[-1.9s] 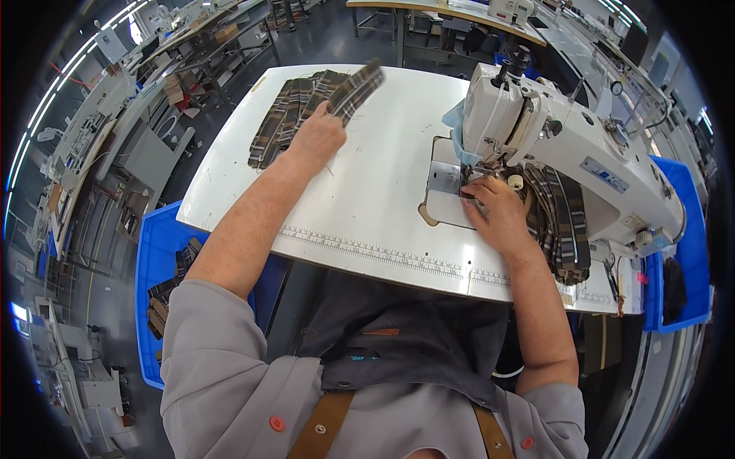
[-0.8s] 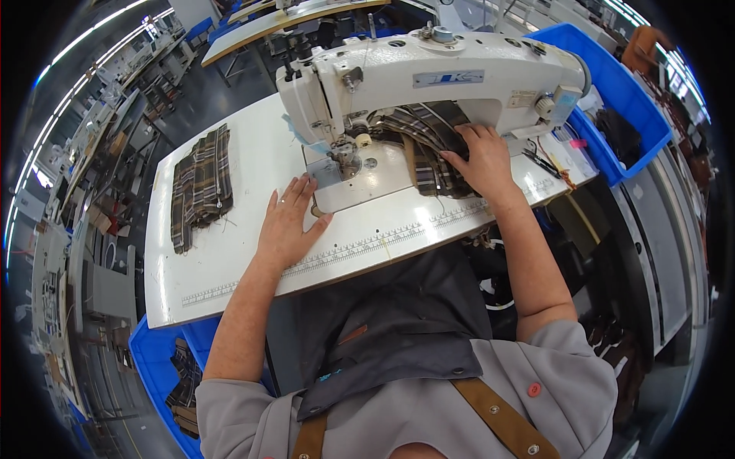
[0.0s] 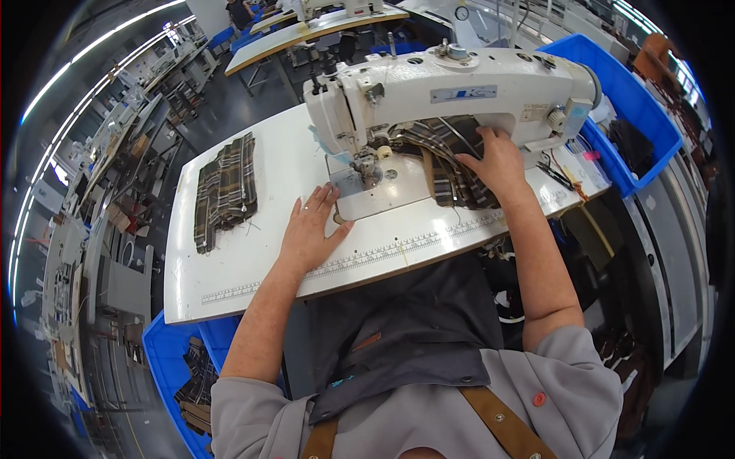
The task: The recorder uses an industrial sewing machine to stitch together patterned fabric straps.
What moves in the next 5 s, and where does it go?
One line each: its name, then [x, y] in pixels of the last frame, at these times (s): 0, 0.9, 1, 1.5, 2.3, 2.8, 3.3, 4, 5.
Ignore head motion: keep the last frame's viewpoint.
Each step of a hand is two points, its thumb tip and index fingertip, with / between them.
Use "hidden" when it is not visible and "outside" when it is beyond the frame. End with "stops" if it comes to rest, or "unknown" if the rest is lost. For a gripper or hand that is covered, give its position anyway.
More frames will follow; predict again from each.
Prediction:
brown plaid zippered fabric strap: [466, 145] [382, 242] [372, 252] [361, 255] [367, 255] [363, 235] [352, 197] [337, 166] [310, 210]
left hand: [347, 225]/[332, 190] [362, 201]/[362, 190] [358, 206]/[355, 192] [354, 212]/[351, 186] [363, 212]/[360, 184] [362, 213]/[359, 184] [362, 212]/[361, 183] [362, 208]/[359, 184] [291, 252]/[286, 232]
right hand: [462, 157]/[481, 130] [400, 256]/[414, 257] [392, 249]/[408, 249] [377, 217]/[375, 195] [376, 213]/[373, 189] [374, 216]/[371, 188] [374, 214]/[373, 188] [376, 213]/[373, 189] [377, 206]/[373, 188]

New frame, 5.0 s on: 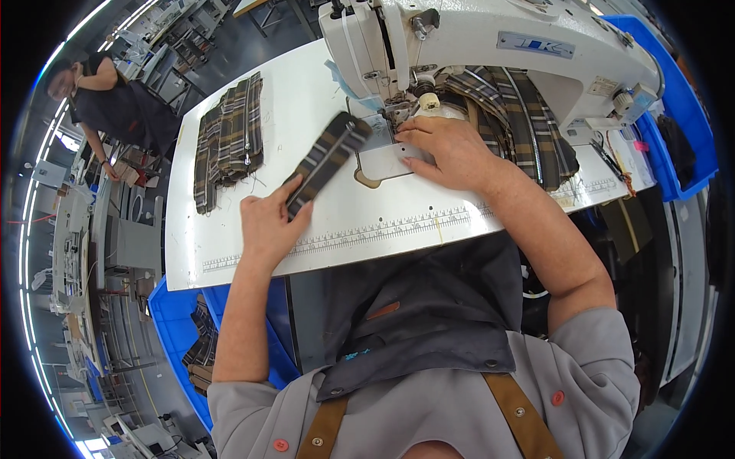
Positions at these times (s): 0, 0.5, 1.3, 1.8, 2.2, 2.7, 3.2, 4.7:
brown plaid zippered fabric strap: [326, 161] [383, 225] [395, 223] [388, 189] [382, 159] [367, 122] [358, 111] [346, 92]
left hand: [302, 210]/[297, 187] [387, 216]/[388, 183] [404, 201]/[385, 138] [398, 194]/[386, 142] [400, 187]/[392, 148] [393, 176]/[392, 148] [391, 169]/[387, 133] [398, 170]/[389, 159]

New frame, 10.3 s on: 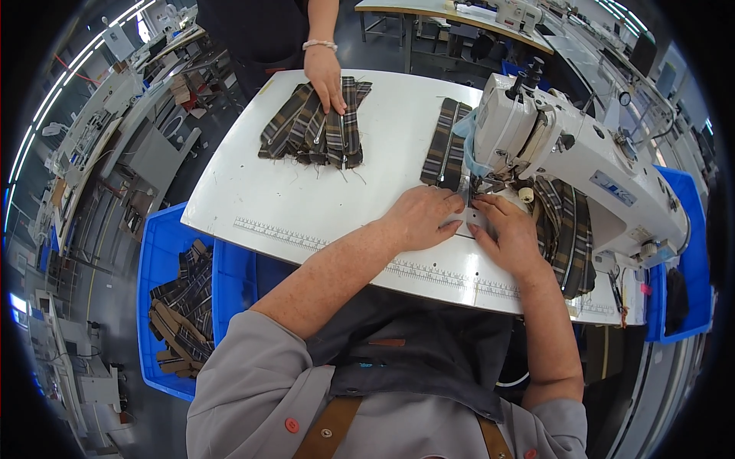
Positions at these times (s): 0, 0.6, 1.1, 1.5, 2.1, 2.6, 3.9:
left hand: [456, 225]/[453, 211] [456, 225]/[454, 211] [456, 225]/[454, 212] [456, 224]/[453, 211] [455, 224]/[453, 211] [456, 226]/[453, 213] [447, 171]/[430, 144]

